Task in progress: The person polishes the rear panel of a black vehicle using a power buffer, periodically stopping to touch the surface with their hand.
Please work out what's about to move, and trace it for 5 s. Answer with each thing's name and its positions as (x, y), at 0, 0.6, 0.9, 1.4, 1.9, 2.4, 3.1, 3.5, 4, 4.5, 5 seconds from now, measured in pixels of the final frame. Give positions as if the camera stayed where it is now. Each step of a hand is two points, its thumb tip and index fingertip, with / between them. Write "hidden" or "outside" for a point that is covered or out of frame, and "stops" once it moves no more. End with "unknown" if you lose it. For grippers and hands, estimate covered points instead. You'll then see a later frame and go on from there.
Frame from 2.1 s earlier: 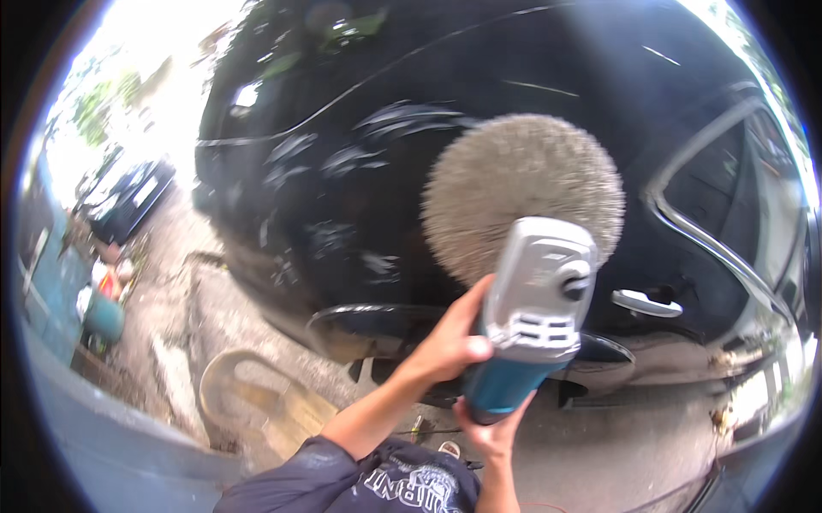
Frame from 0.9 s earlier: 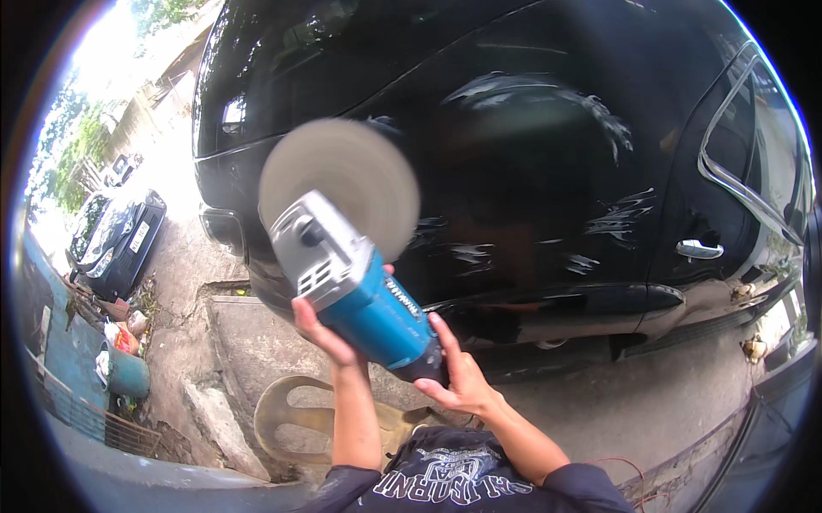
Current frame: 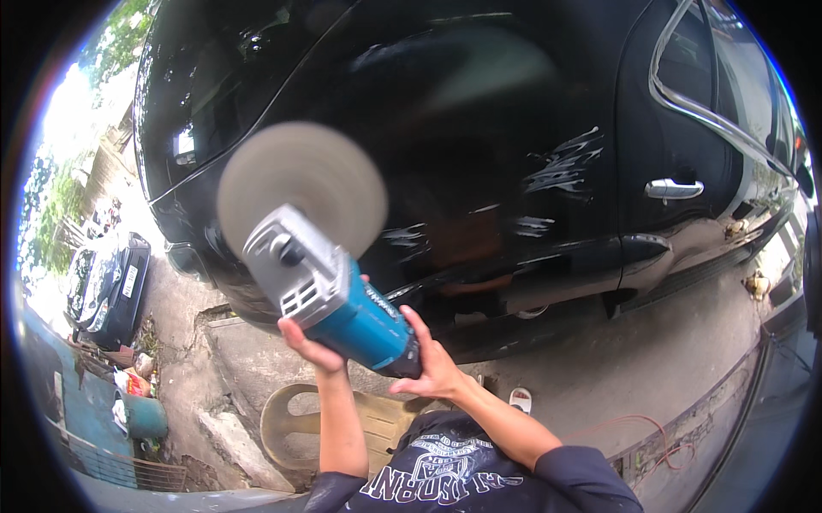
teal and silver power buffer with wool pad: (306, 263) (413, 276) (502, 260) (318, 327) (520, 274) (418, 279) (307, 294) (484, 207) (286, 308) (381, 282) (377, 287)
left hand: (268, 319)/(314, 262) (430, 351)/(393, 284) (503, 338)/(469, 269) (324, 382)/(298, 333) (519, 350)/(498, 277) (415, 357)/(380, 296) (294, 341)/(311, 309) (463, 266)/(440, 214) (256, 357)/(291, 306) (365, 345)/(365, 304) (309, 306)/(349, 281)
right hand: (387, 393)/(407, 304) (397, 383)/(407, 340) (421, 371)/(432, 337) (349, 394)/(355, 345) (401, 369)/(411, 330) (384, 382)/(392, 341) (367, 394)/(386, 327) (452, 367)/(490, 310) (378, 393)/(377, 328) (423, 390)/(450, 325) (434, 389)/(458, 323)

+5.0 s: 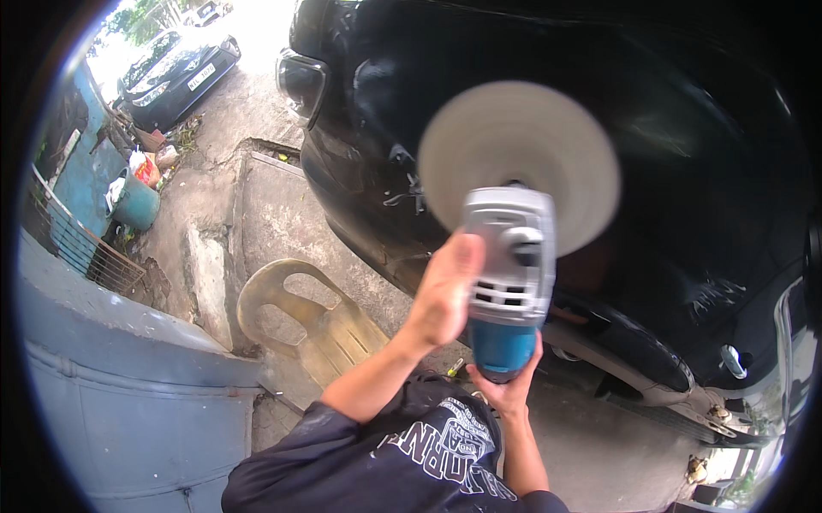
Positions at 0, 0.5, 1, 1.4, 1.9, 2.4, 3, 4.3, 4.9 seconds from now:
teal and silver power buffer with wool pad: (510, 250) (360, 249) (354, 240) (369, 171) (336, 235) (388, 262) (371, 251) (377, 231) (339, 256)
left hand: (467, 233)/(507, 232) (313, 239)/(347, 225) (310, 234)/(343, 219) (297, 154)/(350, 145) (298, 231)/(327, 221) (359, 260)/(370, 243) (364, 273)/(361, 238) (371, 256)/(373, 225) (301, 244)/(325, 239)
right hand: (468, 367)/(534, 327) (406, 352)/(437, 292) (403, 343)/(435, 279) (401, 331)/(461, 255) (373, 320)/(399, 276) (349, 305)/(384, 283) (330, 287)/(363, 260) (342, 282)/(380, 252) (371, 326)/(395, 295)

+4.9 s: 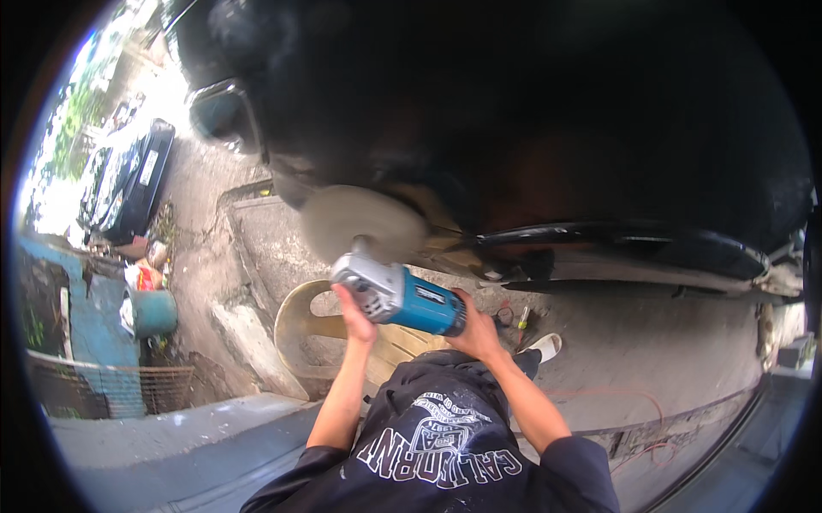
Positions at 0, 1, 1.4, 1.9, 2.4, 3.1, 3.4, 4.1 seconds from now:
teal and silver power buffer with wool pad: (378, 277) (383, 263) (375, 263) (435, 275) (338, 261) (327, 254) (386, 253) (334, 252)
left hand: (331, 286)/(353, 264) (318, 270)/(349, 243) (319, 271)/(351, 245) (400, 289)/(417, 264) (309, 275)/(325, 255) (305, 275)/(318, 253) (397, 291)/(379, 256) (316, 276)/(329, 246)
right hand: (445, 333)/(456, 289) (460, 337)/(477, 278) (460, 329)/(473, 275) (451, 337)/(476, 296) (386, 310)/(395, 261) (359, 307)/(370, 260) (368, 305)/(384, 258) (377, 310)/(387, 257)

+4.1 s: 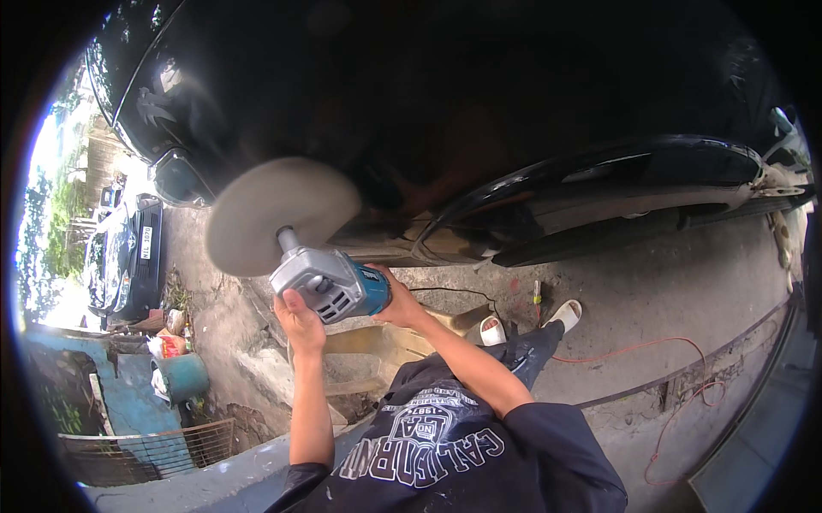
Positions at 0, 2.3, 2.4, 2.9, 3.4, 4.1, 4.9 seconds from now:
teal and silver power buffer with wool pad: (311, 269) (453, 166) (387, 198) outside (383, 37) (306, 99) (332, 270)
left hand: (285, 292)/(300, 264) (381, 175)/(392, 141) (294, 216)/(325, 167) unknown
right hand: (371, 316)/(369, 264) (531, 306)/(552, 220) (503, 313)/(517, 225) (620, 293)/(679, 136) (558, 319)/(617, 141) (571, 364)/(601, 141) (510, 376)/(483, 219)

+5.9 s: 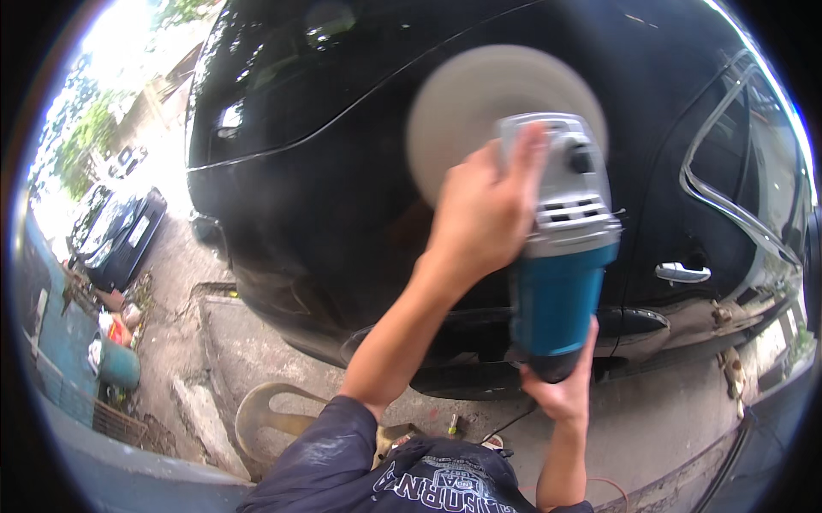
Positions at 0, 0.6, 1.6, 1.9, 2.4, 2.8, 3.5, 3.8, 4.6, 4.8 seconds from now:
teal and silver power buffer with wool pad: (555, 195) (342, 283) (481, 298) (414, 302) (529, 313) (445, 312) (465, 312) (349, 310) (541, 323) (568, 296)
left hand: (532, 131)/(524, 167) (278, 266)/(307, 243) (535, 303)/(505, 287) (466, 319)/(443, 293) (575, 352)/(547, 320) (507, 355)/(470, 325) (523, 355)/(494, 318) (357, 315)/(357, 286) (562, 310)/(555, 296) (581, 279)/(574, 265)
right hand: (526, 371)/(580, 301) (419, 390)/(436, 321) (413, 389)/(445, 348) (371, 385)/(391, 338) (393, 369)/(399, 353) (356, 374)/(364, 359) (350, 368)/(357, 348) (348, 386)/(368, 340) (558, 409)/(564, 358) (592, 387)/(598, 335)

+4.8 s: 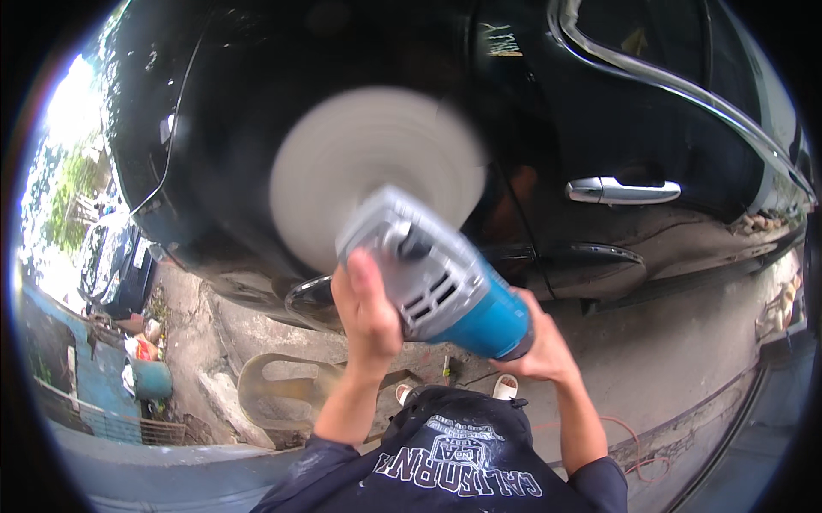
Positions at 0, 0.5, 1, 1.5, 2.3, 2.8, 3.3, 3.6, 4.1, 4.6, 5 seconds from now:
teal and silver power buffer with wool pad: (411, 256) (449, 261) (313, 260) (237, 267) (219, 265) (279, 275) (391, 280) (383, 270) (327, 271) (370, 258) (404, 258)
left hand: (352, 253)/(388, 223) (408, 257)/(432, 236) (236, 262)/(280, 222) (181, 276)/(207, 236) (171, 262)/(196, 244) (231, 283)/(257, 264) (365, 289)/(380, 266) (345, 278)/(373, 253) (274, 278)/(306, 252) (383, 294)/(351, 266) (433, 305)/(399, 267)
right hand: (495, 358)/(505, 291) (522, 370)/(531, 304) (429, 365)/(444, 287) (342, 367)/(346, 272) (292, 351)/(300, 288) (341, 361)/(352, 302) (440, 367)/(455, 302) (451, 360)/(461, 292) (402, 358)/(412, 294) (296, 345)/(302, 317) (297, 333)/(306, 310)

